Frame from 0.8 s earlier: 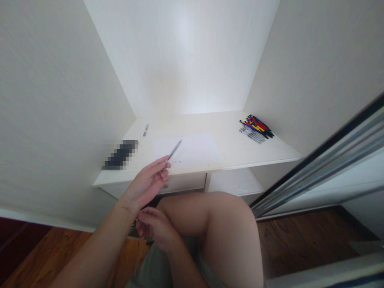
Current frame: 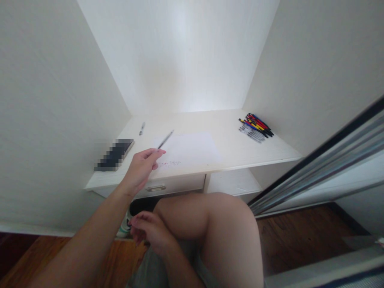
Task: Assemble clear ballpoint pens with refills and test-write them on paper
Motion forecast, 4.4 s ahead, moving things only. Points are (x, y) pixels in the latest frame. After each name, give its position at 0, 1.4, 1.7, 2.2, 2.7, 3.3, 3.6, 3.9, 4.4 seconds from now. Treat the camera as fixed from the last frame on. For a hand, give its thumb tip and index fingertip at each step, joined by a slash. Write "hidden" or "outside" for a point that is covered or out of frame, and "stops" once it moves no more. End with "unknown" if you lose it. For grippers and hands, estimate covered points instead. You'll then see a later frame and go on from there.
clear ballpoint pen (front barrel): (164, 142) (158, 145) (159, 146) (160, 160) (158, 150) (192, 157) (201, 150) (195, 148) (197, 154)
left hand: (165, 152)/(166, 153) (160, 151)/(152, 150) (160, 151)/(154, 152) (138, 139)/(148, 161) (148, 145)/(147, 156) (192, 143)/(191, 151) (183, 135)/(175, 141) (182, 155)/(172, 151) (183, 158)/(176, 149)
right hand: (135, 215)/(130, 219) (118, 230)/(124, 236) (116, 231)/(121, 238) (117, 237)/(124, 241) unknown

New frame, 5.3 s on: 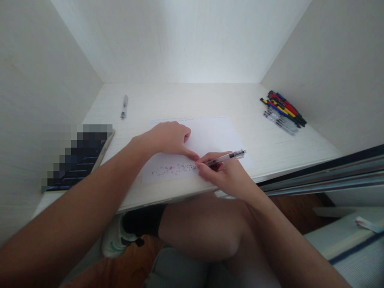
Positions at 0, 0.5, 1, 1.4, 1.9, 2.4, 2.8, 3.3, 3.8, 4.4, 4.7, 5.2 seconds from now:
clear ballpoint pen (front barrel): (220, 159) (221, 160) (230, 154) (227, 152) (232, 151) (221, 120) (228, 129) (226, 137) (231, 135) (227, 129) (225, 127) (221, 125)
left hand: (196, 157)/(182, 144) (196, 158)/(182, 144) (200, 149)/(181, 144) (197, 144)/(180, 143) (199, 140)/(184, 140) (219, 137)/(199, 142) (217, 139)/(205, 143) (220, 141)/(206, 148) (222, 136)/(203, 149) (217, 132)/(212, 131) (216, 124)/(206, 138) (212, 127)/(211, 123)
right hand: (199, 165)/(196, 168) (199, 166)/(197, 169) (214, 146)/(206, 161) (220, 143)/(234, 126) (231, 137)/(238, 122) (223, 106)/(237, 95) (254, 105)/(251, 111) (286, 104)/(263, 134) (293, 98)/(268, 135) (242, 116)/(244, 126) (240, 117)/(244, 122) (236, 121)/(240, 123)

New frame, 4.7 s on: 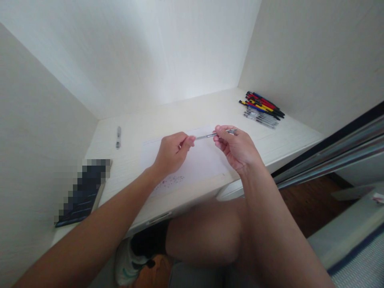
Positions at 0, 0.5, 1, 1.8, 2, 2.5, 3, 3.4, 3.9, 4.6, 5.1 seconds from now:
clear ballpoint pen (front barrel): (204, 137) (202, 135) (193, 140) (190, 143) (190, 143) (189, 144) (188, 142) (189, 145) (190, 144) (188, 142) (182, 142)
left hand: (194, 136)/(191, 149) (194, 139)/(193, 135) (198, 141)/(195, 142) (197, 143)/(196, 145) (197, 143)/(198, 142) (197, 142)/(198, 146) (195, 143)/(195, 142) (195, 143)/(196, 150) (194, 144)/(196, 145) (189, 143)/(196, 142) (184, 141)/(185, 145)
right hand: (214, 126)/(219, 129) (213, 129)/(218, 130) (203, 142)/(207, 138) (205, 142)/(213, 136) (206, 134)/(210, 137) (207, 142)/(212, 136) (201, 137)/(207, 140) (203, 145)/(208, 140) (201, 136)/(208, 146) (211, 138)/(212, 134) (222, 135)/(222, 132)

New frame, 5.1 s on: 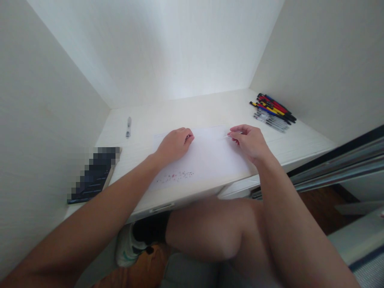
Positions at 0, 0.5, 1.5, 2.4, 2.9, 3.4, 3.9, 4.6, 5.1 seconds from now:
clear ballpoint pen (front barrel): (189, 138) (189, 139) (190, 140) (194, 139) (190, 137) (189, 136) (186, 134) (185, 130) (187, 130)
clear rear pen barrel: (229, 136) (233, 132) (229, 131) hidden hidden (219, 137) stops
black ink refill: hidden hidden hidden (202, 138) (212, 132) (216, 130) (221, 130) (214, 139) (222, 153)
left hand: (191, 137)/(192, 141) (192, 139)/(192, 143) (193, 140)/(193, 143) (205, 140)/(205, 139) (199, 140)/(198, 136) (195, 140)/(197, 135) (190, 138)/(193, 132) (186, 133)/(188, 128) (187, 131)/(192, 135)
right hand: (229, 135)/(229, 131) (228, 131)/(229, 125) (229, 134)/(229, 129) (204, 138)/(206, 138) (217, 128)/(221, 129) (221, 125)/(225, 128) (230, 120)/(229, 127) (219, 123)/(221, 133) (224, 111)/(228, 140)

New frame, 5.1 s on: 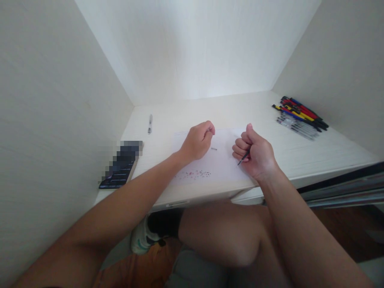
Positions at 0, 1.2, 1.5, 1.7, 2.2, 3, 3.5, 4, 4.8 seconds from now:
clear ballpoint pen (front barrel): (209, 130) (210, 134) (210, 135) (212, 137) (212, 138) hidden hidden hidden hidden
black ink refill: (245, 156) (228, 147) (228, 154) (227, 160) (225, 162) (226, 162) (226, 160) (239, 133) (217, 123)
left hand: (209, 132)/(213, 136) (211, 138)/(219, 130) (209, 137)/(217, 133) (209, 139)/(218, 137) (209, 139)/(218, 140) (211, 140)/(219, 141) (212, 142)/(220, 143) (216, 145)/(221, 143) (232, 156)/(221, 151)
right hand: (252, 114)/(252, 143) (216, 150)/(215, 159) (217, 159)/(216, 163) (218, 167)/(216, 168) (217, 168)/(215, 170) (217, 168)/(216, 170) (217, 164)/(218, 166) (227, 132)/(229, 133) (209, 127)/(211, 129)

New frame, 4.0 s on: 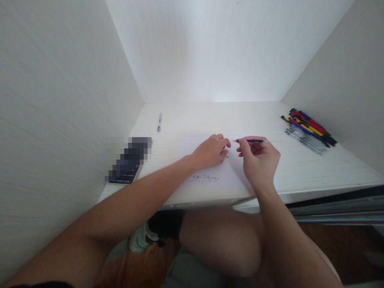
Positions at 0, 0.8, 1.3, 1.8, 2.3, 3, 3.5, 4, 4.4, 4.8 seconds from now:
black ink refill: (253, 141) (227, 128) (233, 128) (229, 129) (230, 132) stops
left hand: (225, 149)/(230, 149) (241, 162)/(229, 156) (239, 167)/(229, 164) stops
right hand: (241, 139)/(241, 139) (219, 132)/(220, 133) (224, 132)/(225, 133) (220, 132)/(221, 134) (222, 135)/(223, 136) stops

